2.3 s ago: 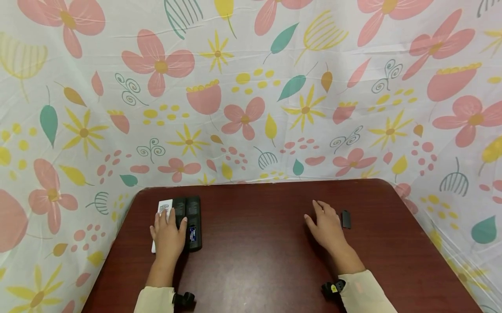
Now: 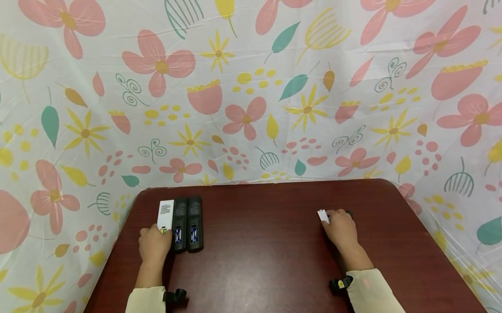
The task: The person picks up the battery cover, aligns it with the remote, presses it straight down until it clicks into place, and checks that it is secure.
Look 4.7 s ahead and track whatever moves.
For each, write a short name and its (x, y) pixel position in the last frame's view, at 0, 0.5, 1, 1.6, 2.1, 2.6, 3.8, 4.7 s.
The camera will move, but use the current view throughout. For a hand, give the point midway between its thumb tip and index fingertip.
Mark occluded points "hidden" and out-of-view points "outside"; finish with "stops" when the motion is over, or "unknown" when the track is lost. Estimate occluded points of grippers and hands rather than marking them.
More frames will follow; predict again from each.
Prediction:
white remote control: (163, 224) (164, 224) (163, 224) (164, 224) (163, 224) (161, 221) (184, 214) (203, 214)
white battery cover: (323, 216) (321, 216) (318, 216) (316, 215) (315, 214) (315, 211) (309, 211) (302, 211)
left hand: (170, 231) (169, 230) (171, 230) (165, 225) (164, 225) (161, 223) (185, 216) (204, 215)
right hand: (333, 217) (332, 219) (329, 219) (328, 219) (327, 217) (326, 213) (319, 212) (311, 212)

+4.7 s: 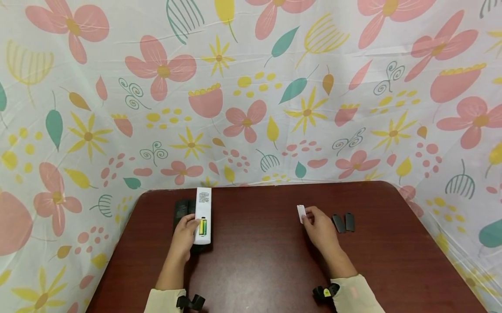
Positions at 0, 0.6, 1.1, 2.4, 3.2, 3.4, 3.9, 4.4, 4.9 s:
white remote control: (203, 216) (215, 215) (223, 215) (244, 213) (249, 215) stops
white battery cover: (302, 213) (295, 212) (291, 212) (272, 212) (263, 219) (261, 221) (256, 225) stops
left hand: (205, 217) (217, 216) (226, 217) (246, 216) (251, 218) (253, 219) stops
right hand: (312, 214) (304, 214) (301, 214) (282, 209) (271, 215) (270, 216) (265, 220) (262, 223) (262, 223)

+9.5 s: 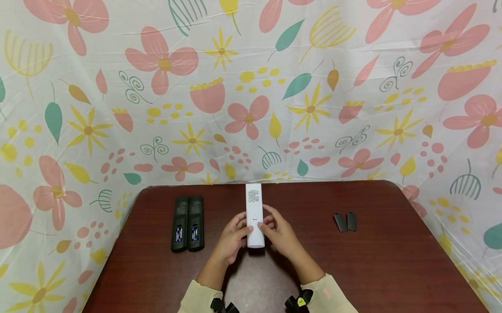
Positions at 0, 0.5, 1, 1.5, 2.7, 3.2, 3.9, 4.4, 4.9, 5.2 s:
right hand: (268, 214) (269, 214) (270, 214) (268, 217) (264, 225) stops

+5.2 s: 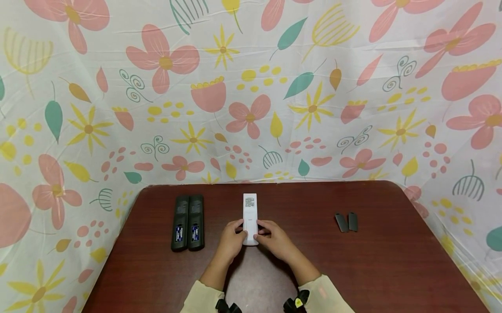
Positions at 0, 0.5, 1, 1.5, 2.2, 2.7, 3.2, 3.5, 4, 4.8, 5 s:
left hand: (253, 225) (253, 225) (250, 221) (247, 217) (237, 216) (229, 213) (220, 214) (216, 214) (206, 216) (196, 220) (194, 221)
right hand: (263, 229) (263, 228) (266, 224) (269, 220) (278, 213) (284, 212) (295, 213) (300, 212) (310, 212) (329, 210) (334, 210)

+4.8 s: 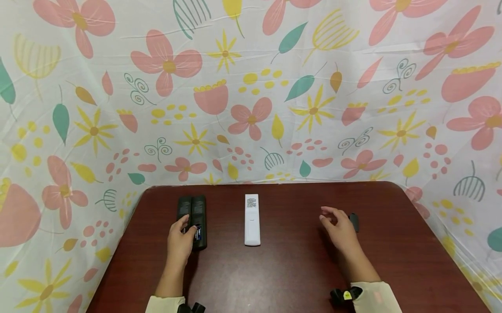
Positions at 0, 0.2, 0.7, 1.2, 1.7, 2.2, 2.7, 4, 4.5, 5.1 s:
left hand: (199, 221) (197, 222) (191, 225) (188, 228) (187, 233) (187, 234) (188, 235) (187, 233) (184, 231) (182, 231)
right hand: (330, 211) (335, 211) (344, 212) (350, 216) (353, 219) (352, 220) (351, 219) (349, 221) stops

